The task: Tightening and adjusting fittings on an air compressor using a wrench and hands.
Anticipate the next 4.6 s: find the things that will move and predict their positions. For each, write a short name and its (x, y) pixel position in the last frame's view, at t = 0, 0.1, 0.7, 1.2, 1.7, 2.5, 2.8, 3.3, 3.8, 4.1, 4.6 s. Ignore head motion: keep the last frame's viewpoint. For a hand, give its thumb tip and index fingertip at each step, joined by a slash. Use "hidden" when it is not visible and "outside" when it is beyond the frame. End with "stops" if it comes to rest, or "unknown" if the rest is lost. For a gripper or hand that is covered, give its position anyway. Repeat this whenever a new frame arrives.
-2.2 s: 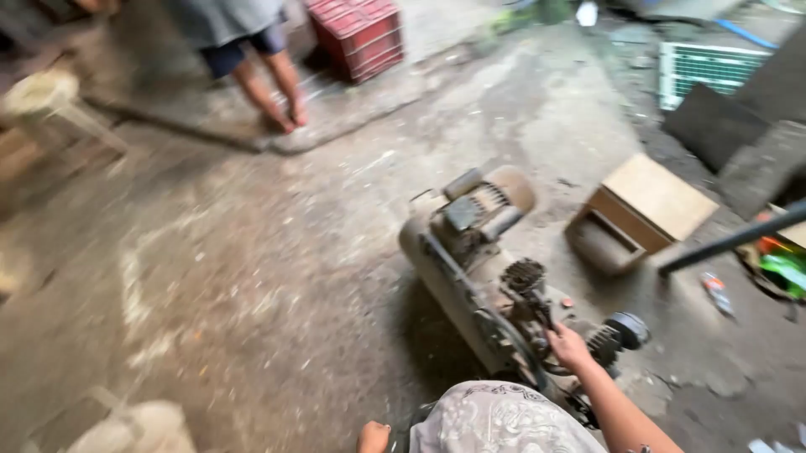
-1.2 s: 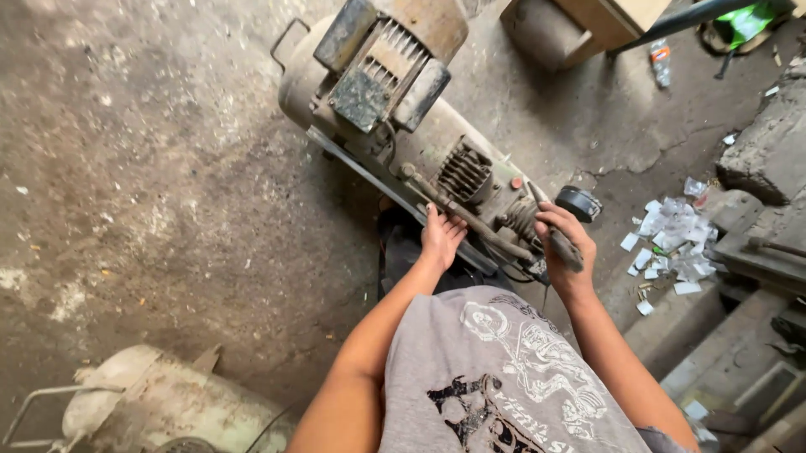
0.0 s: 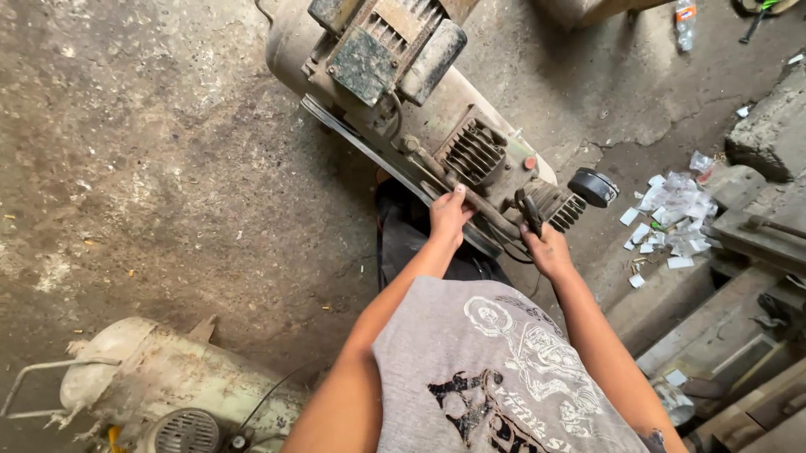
large adjustable wrench: (539, 234) (541, 240) (539, 239) (557, 283) (544, 238) (525, 291) (514, 301) (434, 252) (429, 242) (426, 241) (420, 238)
left hand: (463, 185)/(465, 190) (459, 183)/(462, 188) (456, 174)/(467, 174) (463, 186)/(472, 180) (463, 180)/(463, 180) (456, 229)/(447, 225) (426, 207)/(418, 202) (152, 206)/(136, 227) (205, 169)/(202, 166) (182, 158)/(179, 156) (179, 161)/(178, 161)
right hand: (522, 225)/(527, 233) (522, 225)/(527, 231) (527, 237)/(530, 240) (546, 272)/(542, 270) (534, 234)/(535, 225) (510, 295)/(519, 284) (501, 303)/(509, 288) (443, 226)/(436, 240) (439, 218)/(430, 231) (438, 216)/(430, 232) (446, 208)/(430, 214)

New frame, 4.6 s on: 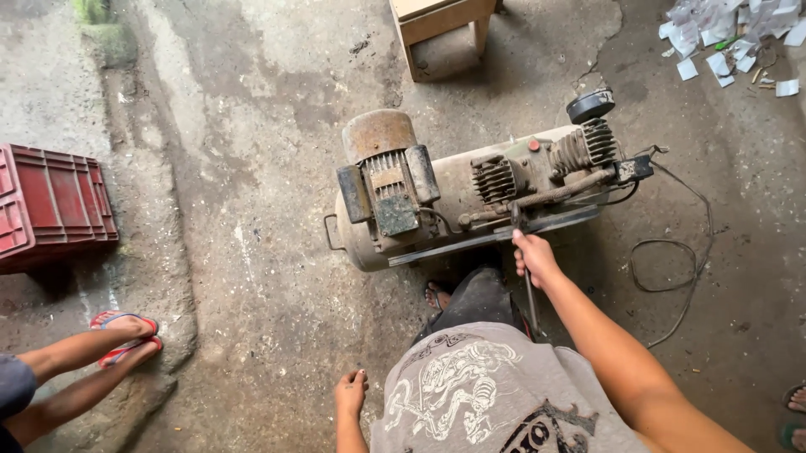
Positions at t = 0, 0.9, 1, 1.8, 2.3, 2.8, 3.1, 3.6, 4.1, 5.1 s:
large adjustable wrench: (524, 264) (518, 260) (503, 240) (532, 264) (529, 254) (530, 254) (526, 253) (532, 255) (524, 256) (448, 187)
left hand: (364, 367)/(364, 368) (359, 346)/(360, 348) (359, 354)/(360, 356) (384, 337)/(383, 339) (384, 354)/(383, 361) (392, 330)/(389, 333) (373, 362)/(376, 370) (375, 340)/(376, 344) (366, 380)/(370, 387) (375, 378)/(381, 384)
right hand: (514, 230)/(511, 244) (510, 229)/(509, 241) (501, 218)/(504, 222) (519, 246)/(529, 266) (519, 229)/(519, 247) (521, 233)/(518, 248) (517, 231)/(512, 247) (522, 220)/(517, 240) (515, 226)/(509, 242) (451, 166)/(447, 173)

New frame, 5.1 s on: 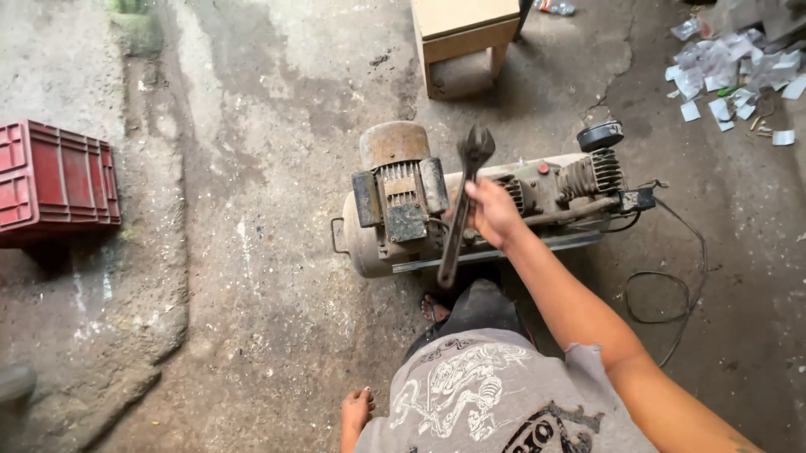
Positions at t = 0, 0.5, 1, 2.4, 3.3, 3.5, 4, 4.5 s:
large adjustable wrench: (462, 204) (554, 289) (543, 273) (408, 215) (395, 212) stops
left hand: (368, 385)/(374, 392) (370, 347)/(368, 351) (374, 358)/(373, 363) (421, 228)/(409, 235) (470, 232)/(470, 231) (526, 233)/(527, 235) (531, 226)/(536, 229) (522, 232)/(528, 230)
right hand: (467, 185)/(463, 190) (545, 273)/(553, 292) (537, 254)/(533, 269) (520, 264)/(520, 262) (575, 219)/(578, 208) (548, 211)/(548, 208) (562, 226)/(569, 224) (524, 223)/(534, 224)

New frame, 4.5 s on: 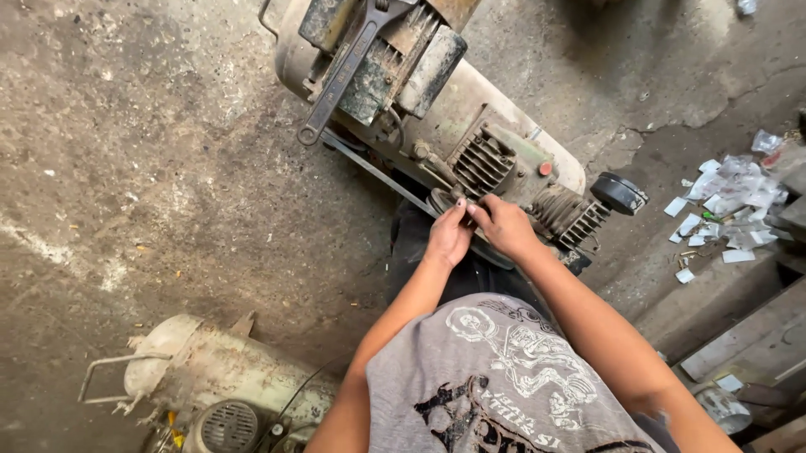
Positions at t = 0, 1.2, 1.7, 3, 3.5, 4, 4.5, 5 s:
large adjustable wrench: (348, 65) (348, 65) (348, 65) (348, 65) (362, 57) (375, 80) (429, 273) (425, 260)
left hand: (464, 200)/(470, 203) (464, 193)/(471, 200) (467, 193)/(475, 201) (438, 192)/(436, 200) (347, 125)/(310, 91) (343, 153)/(334, 117) (307, 173)/(301, 152) (211, 128)/(197, 122)
right hand: (472, 204)/(480, 208) (501, 238)/(509, 229) (503, 236)/(511, 230) (509, 240)/(506, 227) (531, 244)/(537, 228) (406, 179)/(412, 165) (424, 256)/(429, 255) (428, 244)/(425, 236)

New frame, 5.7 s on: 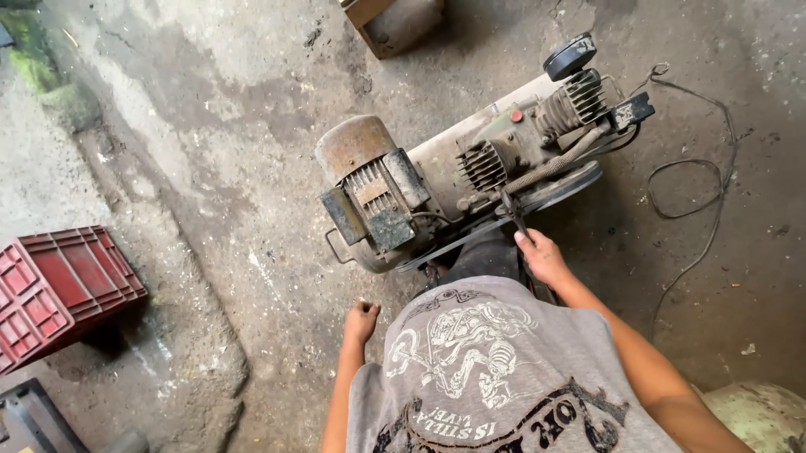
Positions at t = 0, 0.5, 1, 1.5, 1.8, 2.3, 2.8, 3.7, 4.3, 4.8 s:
large adjustable wrench: (528, 239) (517, 236) (509, 255) (539, 243) (534, 234) (533, 234) (540, 238) (489, 182) (539, 239) (546, 238)
left hand: (379, 303)/(372, 306) (372, 332)/(368, 336) (382, 336)/(378, 340) (384, 327)/(380, 331) (389, 324)/(385, 329) (393, 299)/(388, 303) (383, 325)/(379, 329) (390, 326)/(386, 331) (378, 331)/(380, 337) (378, 314)/(375, 317)
right hand: (519, 231)/(518, 233) (503, 215)/(504, 223) (495, 229)/(497, 246) (526, 225)/(527, 243) (527, 221)/(528, 241) (529, 211)/(524, 232) (531, 220)/(531, 241) (481, 165)/(482, 173) (530, 237)/(538, 258) (533, 233)/(539, 238)

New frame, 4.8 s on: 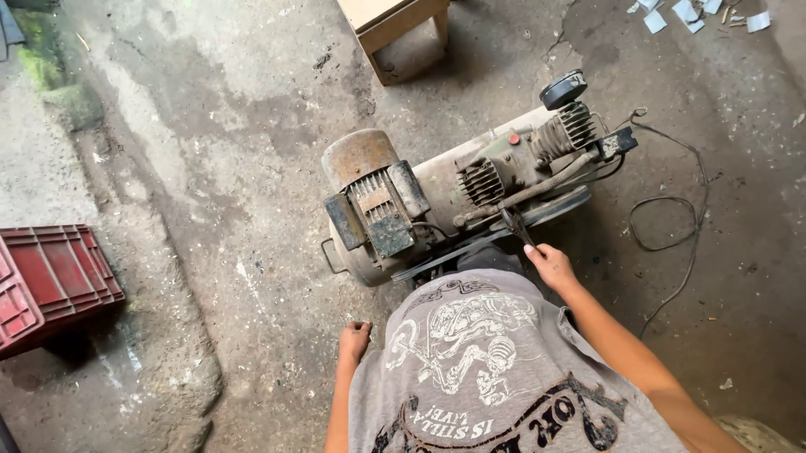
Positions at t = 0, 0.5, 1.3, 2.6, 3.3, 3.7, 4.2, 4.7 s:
large adjustable wrench: (536, 253) (543, 240) hidden (558, 161) stops
left hand: (371, 319)/(367, 323) (374, 289)/(370, 293) (499, 212)/(505, 213) (497, 195)/(507, 193) (482, 209)/(493, 192) (486, 201)/(499, 201) (487, 211)/(501, 200) (484, 203)/(493, 201)
right hand: (526, 245)/(530, 251) (536, 245)/(541, 256) (683, 320)/(704, 328) (536, 170)/(557, 170) (542, 172)/(560, 169) (544, 179)/(561, 177) (541, 175)/(556, 175) (537, 179)/(555, 177)

